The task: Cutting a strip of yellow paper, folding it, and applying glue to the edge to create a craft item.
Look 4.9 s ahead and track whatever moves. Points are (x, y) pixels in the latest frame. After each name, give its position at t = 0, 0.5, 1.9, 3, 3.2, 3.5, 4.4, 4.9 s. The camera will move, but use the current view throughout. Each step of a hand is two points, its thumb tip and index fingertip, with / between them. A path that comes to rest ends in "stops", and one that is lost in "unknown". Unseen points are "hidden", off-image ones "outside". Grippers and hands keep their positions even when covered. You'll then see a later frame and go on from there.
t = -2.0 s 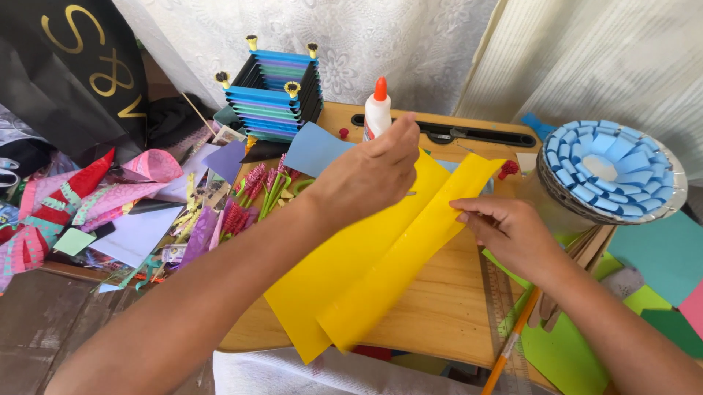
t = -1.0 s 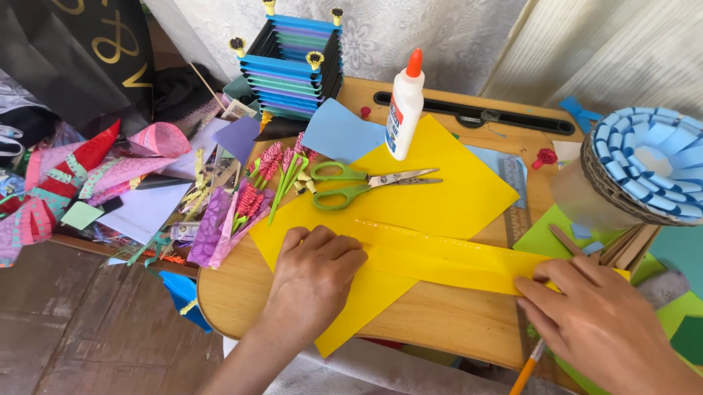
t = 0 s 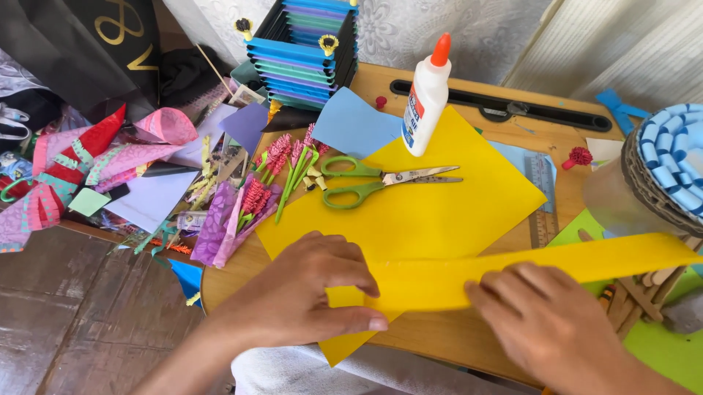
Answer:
long yellow paper strip: (505, 275) (508, 271) (551, 284) (550, 273) stops
left hand: (383, 316)/(373, 297) (380, 204)/(379, 204) (442, 199)/(466, 185) (415, 209)/(422, 223) (415, 209)/(418, 224) (414, 209)/(421, 225) (426, 230)/(425, 229) (441, 246)/(445, 251)
right hand: (487, 308)/(469, 294) (540, 266)/(518, 277) (531, 252)/(488, 238) (535, 267)/(490, 251) (538, 267)/(489, 252) (541, 267)/(486, 252) stops

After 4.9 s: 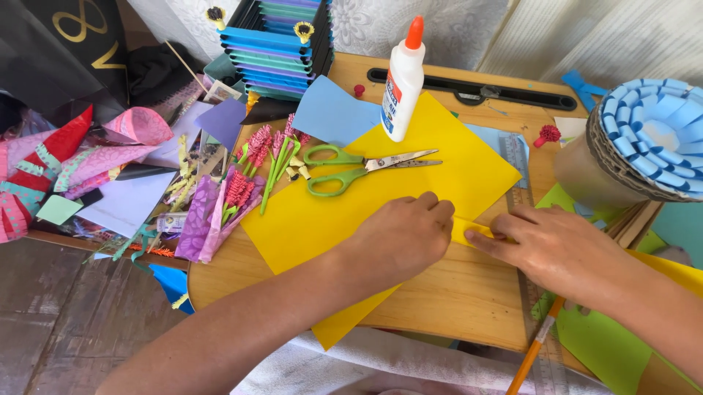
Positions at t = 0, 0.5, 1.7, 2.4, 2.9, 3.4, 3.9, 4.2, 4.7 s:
long yellow paper strip: (525, 246) (523, 248) (511, 245) (501, 250) stops
left hand: (425, 230)/(428, 235) (422, 229)/(431, 227) (416, 234)/(433, 219) (448, 302)/(430, 229) (457, 311)/(433, 231) (454, 311)/(431, 232) (453, 311)/(432, 232) (466, 315)/(432, 232) (457, 317)/(405, 230)
right hand: (522, 241)/(472, 232) (535, 247)/(508, 230) (544, 247)/(491, 232) (492, 252)/(452, 235) (536, 255)/(484, 234) (531, 259)/(481, 240) (532, 258)/(478, 239) (529, 257)/(479, 237) (526, 257)/(479, 238)

